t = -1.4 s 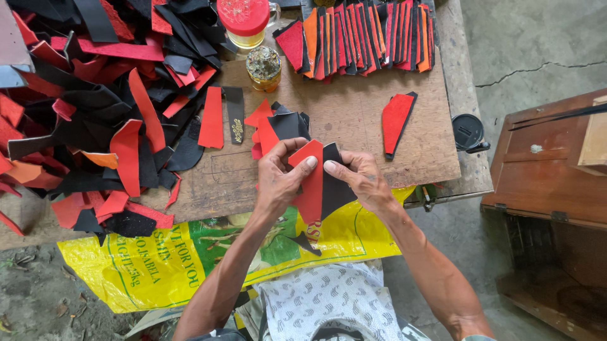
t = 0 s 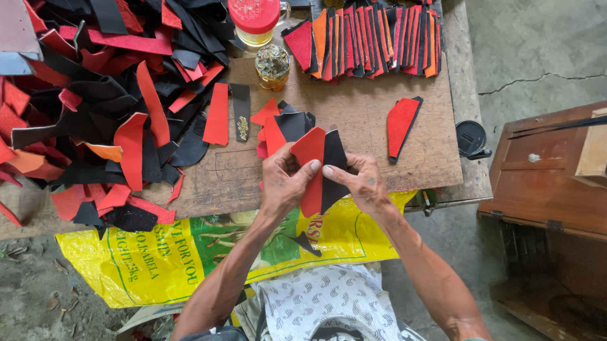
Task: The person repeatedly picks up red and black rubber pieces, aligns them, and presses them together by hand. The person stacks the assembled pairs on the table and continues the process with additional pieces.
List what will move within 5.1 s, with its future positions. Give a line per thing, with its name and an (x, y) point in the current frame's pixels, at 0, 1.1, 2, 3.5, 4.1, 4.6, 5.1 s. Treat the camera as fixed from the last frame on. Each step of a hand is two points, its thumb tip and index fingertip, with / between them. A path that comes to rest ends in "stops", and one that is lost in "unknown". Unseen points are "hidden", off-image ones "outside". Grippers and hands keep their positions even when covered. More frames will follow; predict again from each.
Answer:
joined red and black rubber pair: (320, 166) (319, 149) (290, 139) stops
red rubber piece: (400, 124) (400, 124) (400, 124) (379, 150) (346, 157) (334, 156) (334, 159)
black rubber piece: (411, 125) (411, 125) (411, 125) (415, 127) (408, 144) (361, 148) (361, 148)
left hand: (318, 162)/(315, 151) (316, 165)/(310, 149) (290, 155)/(277, 133) (372, 152)/(381, 143) (347, 173)/(352, 150) (334, 183)/(341, 148) (335, 185)/(341, 151)
right hand: (327, 172)/(322, 165) (326, 169)/(324, 170) (343, 182)/(334, 179) (389, 152)/(414, 127) (395, 166)/(399, 151) (362, 172)/(362, 153) (359, 172)/(359, 151)

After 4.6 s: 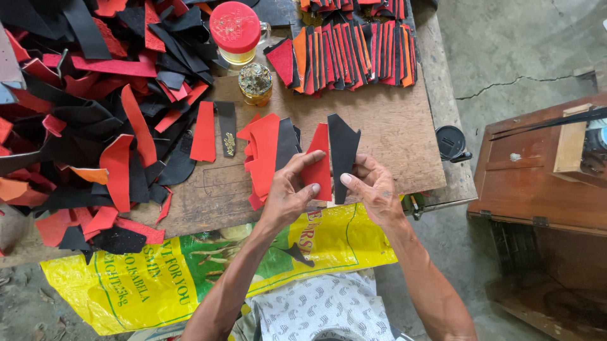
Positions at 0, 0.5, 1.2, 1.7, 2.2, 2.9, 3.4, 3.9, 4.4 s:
left hand: (318, 190)/(323, 155) (320, 193)/(324, 158) (321, 190)/(326, 154) (320, 190)/(324, 154) (321, 192)/(319, 147) (320, 194)/(316, 148) stops
right hand: (346, 178)/(345, 159) (343, 178)/(342, 157) (344, 183)/(360, 135) (334, 192)/(334, 149) (334, 189)/(336, 145) (337, 189)/(337, 145) (334, 189)/(335, 145) stops

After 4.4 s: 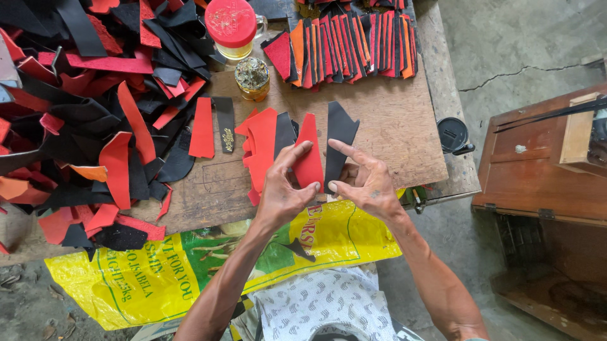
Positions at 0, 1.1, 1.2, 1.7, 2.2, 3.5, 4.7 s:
red rubber piece: (308, 157) (308, 161) (308, 161) (308, 163) (306, 168) (311, 177) (306, 181)
black rubber piece: (339, 140) (340, 143) (341, 143) (335, 146) (334, 151) (335, 171) (332, 174)
left hand: (317, 186)/(310, 143) (318, 181)/(311, 147) (318, 182)/(311, 148) (317, 184)/(313, 149) (316, 183)/(313, 155) (318, 192)/(320, 161) (314, 185)/(311, 158)
right hand: (332, 188)/(331, 141) (332, 184)/(333, 147) (332, 184)/(333, 147) (329, 187)/(328, 152) (328, 186)/(328, 158) stops

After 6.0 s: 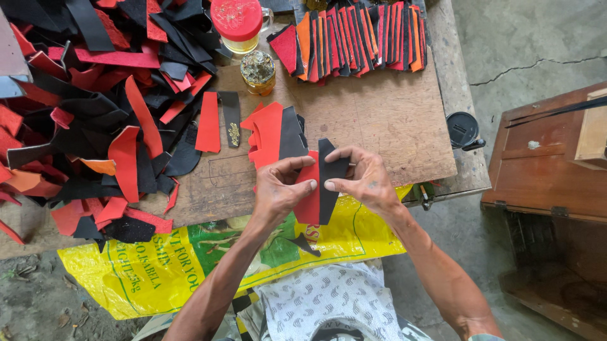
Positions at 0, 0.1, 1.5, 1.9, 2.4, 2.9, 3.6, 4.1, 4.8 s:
red rubber piece: (307, 189) (307, 190) (308, 212) (308, 220) (313, 221) (309, 224) stops
black rubber piece: (331, 177) (331, 178) (332, 203) (331, 211) stops
left hand: (315, 183)/(313, 162) (315, 185)/(313, 164) (315, 182)/(313, 166) (313, 189)/(311, 175) (312, 189)/(313, 181) (309, 190)/(309, 181) (310, 192)/(310, 185) (309, 187)/(304, 176) (311, 193)/(305, 186)
right hand: (327, 185)/(330, 156) (336, 181)/(347, 146) (334, 188)/(327, 168) (331, 192)/(326, 172) (328, 186)/(328, 170) (326, 185)/(322, 173) stops

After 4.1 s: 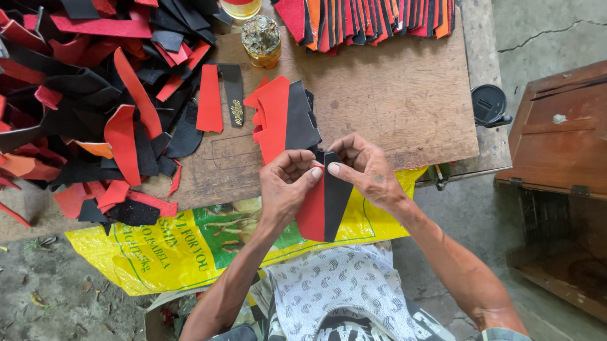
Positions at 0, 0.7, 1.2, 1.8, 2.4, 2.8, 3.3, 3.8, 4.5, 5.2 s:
red rubber piece: (313, 204) (317, 205) (317, 199) (315, 199) (310, 191) (318, 173) (315, 180) (315, 161) (303, 149) (278, 129)
black rubber piece: (337, 195) (340, 196) (339, 190) (336, 189) (333, 180) (332, 153) (331, 162) (336, 147) (325, 135) (303, 127)
left hand: (318, 169)/(312, 157) (320, 175)/(314, 167) (318, 170)/(312, 156) (321, 174)/(314, 166) (317, 161)/(304, 148) (319, 169)/(311, 170) (318, 174)/(302, 179) (322, 169)/(310, 174) (319, 173)/(314, 179) (297, 160)/(285, 136)
right hand: (332, 169)/(332, 151) (331, 172)/(331, 153) (336, 171)/(335, 141) (330, 176)/(330, 142) (330, 173)/(346, 123) (336, 169)/(342, 126) (330, 177)/(336, 133) (335, 177)/(329, 151) (329, 180)/(324, 188) (332, 164)/(324, 158)

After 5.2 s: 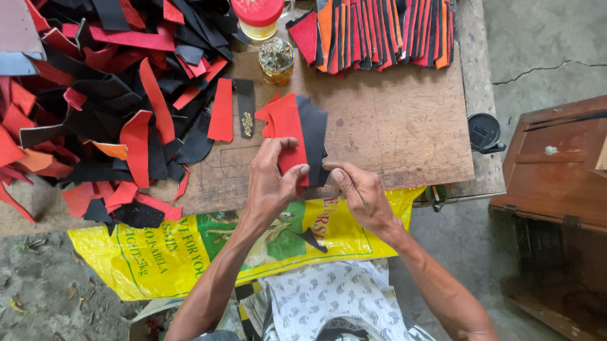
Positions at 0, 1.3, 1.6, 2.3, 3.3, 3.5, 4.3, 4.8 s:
black rubber piece: (313, 136) (307, 123) stops
crimson rubber piece: (304, 36) (309, 24) (308, 29) hidden (356, 136) (357, 139) (340, 161) (322, 175)
black rubber piece: hidden hidden hidden outside (357, 169) (357, 175) (338, 205) (349, 146)
left hand: (303, 168)/(293, 145) (310, 75)/(328, 43) (316, 79)/(323, 63) outside (346, 164)/(355, 165) (346, 165)/(355, 168) (338, 180)/(339, 164) (314, 153)/(326, 156)
right hand: (336, 174)/(328, 168) (353, 66)/(340, 39) (352, 65)/(337, 38) (335, 70)/(331, 61) (361, 175)/(350, 157) (368, 183)/(357, 171) (362, 188)/(355, 182) (356, 156)/(370, 135)

